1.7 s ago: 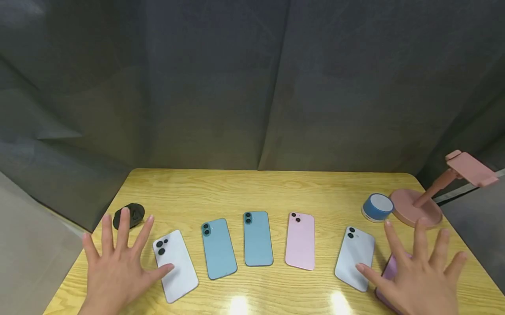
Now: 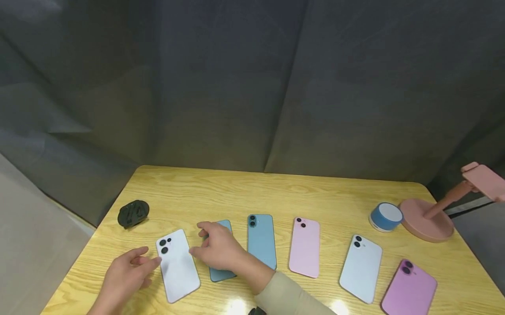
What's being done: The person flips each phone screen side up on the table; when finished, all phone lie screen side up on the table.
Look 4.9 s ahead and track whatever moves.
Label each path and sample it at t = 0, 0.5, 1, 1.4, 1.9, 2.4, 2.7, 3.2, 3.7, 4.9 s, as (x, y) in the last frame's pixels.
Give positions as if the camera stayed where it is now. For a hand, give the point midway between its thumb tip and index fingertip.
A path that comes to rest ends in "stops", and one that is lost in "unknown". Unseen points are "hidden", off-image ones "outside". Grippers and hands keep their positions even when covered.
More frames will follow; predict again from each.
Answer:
white phone with three lenses: (178, 266) (178, 266) (178, 266) (177, 265) (176, 265) (177, 263) (171, 264) (170, 261) (172, 257) (171, 251)
left hand: (164, 251) (172, 254) (168, 255) (167, 254) (166, 256) (170, 255) (169, 258) (166, 249) (170, 241) (167, 242)
right hand: (204, 234) (198, 242) (191, 254) (192, 253) (195, 257) (198, 254) (194, 252) (189, 250) (180, 243) (192, 234)

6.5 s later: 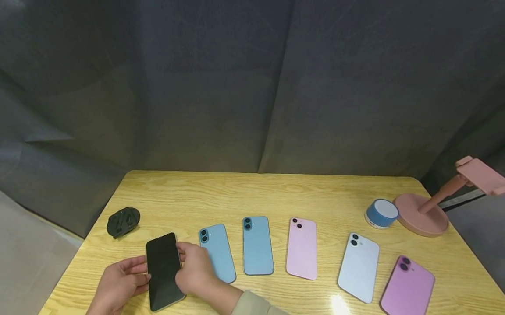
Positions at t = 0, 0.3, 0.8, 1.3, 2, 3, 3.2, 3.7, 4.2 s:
left hand: (159, 264) (158, 266) (162, 259) (195, 251) (207, 247) (207, 244) (211, 244) (211, 244) (209, 239)
right hand: (190, 254) (190, 255) (190, 253) (215, 241) (228, 236) (234, 234) (231, 233) (227, 233) (227, 231)

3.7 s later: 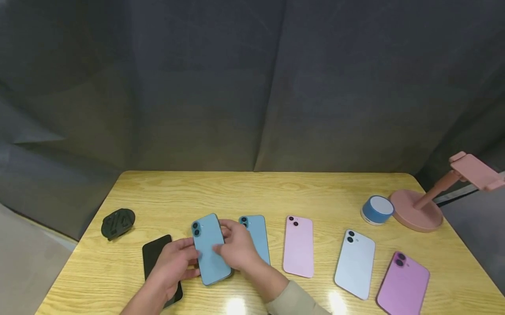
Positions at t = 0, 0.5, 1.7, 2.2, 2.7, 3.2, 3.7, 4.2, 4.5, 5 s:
teal blue phone: (211, 249) (209, 247) (203, 247) (202, 241) (206, 245) (209, 252) stops
left hand: (207, 244) (206, 240) (212, 230) (199, 231) (201, 236) (202, 244) (204, 244) (202, 243) (203, 242) (228, 237)
right hand: (224, 232) (223, 230) (206, 236) (221, 227) (225, 231) (228, 240) (234, 238) (234, 238) (232, 238) (248, 235)

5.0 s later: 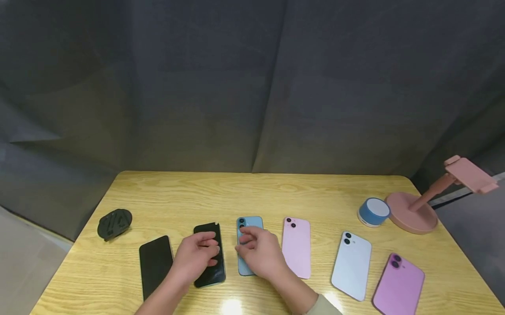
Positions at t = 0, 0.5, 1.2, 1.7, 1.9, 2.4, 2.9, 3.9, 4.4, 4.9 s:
teal blue phone: (252, 246) (252, 246) (253, 245) (251, 243) (252, 244) (250, 238) (249, 235) (253, 238) (255, 243) (254, 244)
left hand: (225, 238) (244, 234) (246, 233) (252, 236) (251, 237) (250, 229) (254, 225) (247, 226) (249, 232) (248, 235)
right hand: (246, 236) (271, 232) (271, 232) (268, 235) (267, 235) (261, 232) (257, 224) (273, 226) (274, 233) (274, 237)

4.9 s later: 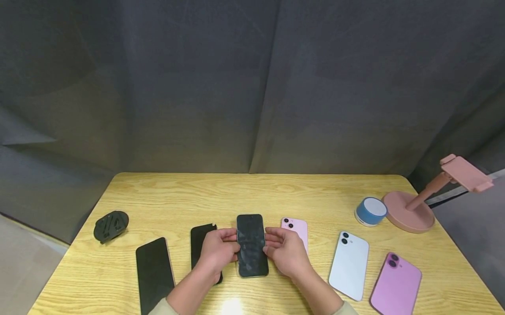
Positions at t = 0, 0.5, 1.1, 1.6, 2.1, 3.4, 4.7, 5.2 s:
light pink phone: (294, 248) (294, 248) (294, 248) (294, 248) (294, 248) (295, 245) (298, 239) (298, 234)
left hand: (246, 236) (243, 234) (241, 233) (258, 230) (282, 228) (290, 230) (306, 227) (299, 225)
right hand: (271, 238) (273, 236) (274, 238) (290, 238) (316, 235) (316, 238) (304, 227) (313, 226)

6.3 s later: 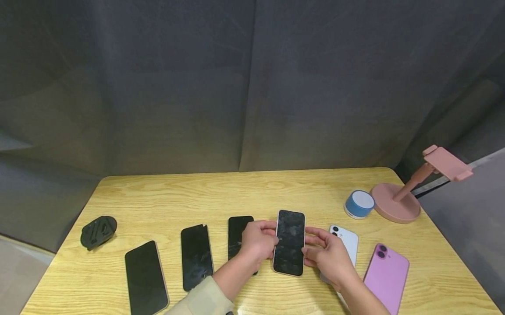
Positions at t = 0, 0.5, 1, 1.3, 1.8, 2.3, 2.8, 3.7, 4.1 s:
left hand: (284, 231) (285, 231) (283, 227) (285, 227) (319, 233) (335, 238) (339, 244) (340, 243) (347, 240)
right hand: (309, 235) (307, 240) (308, 240) (311, 241) (348, 243) (366, 248) (364, 247) (358, 247) (354, 245)

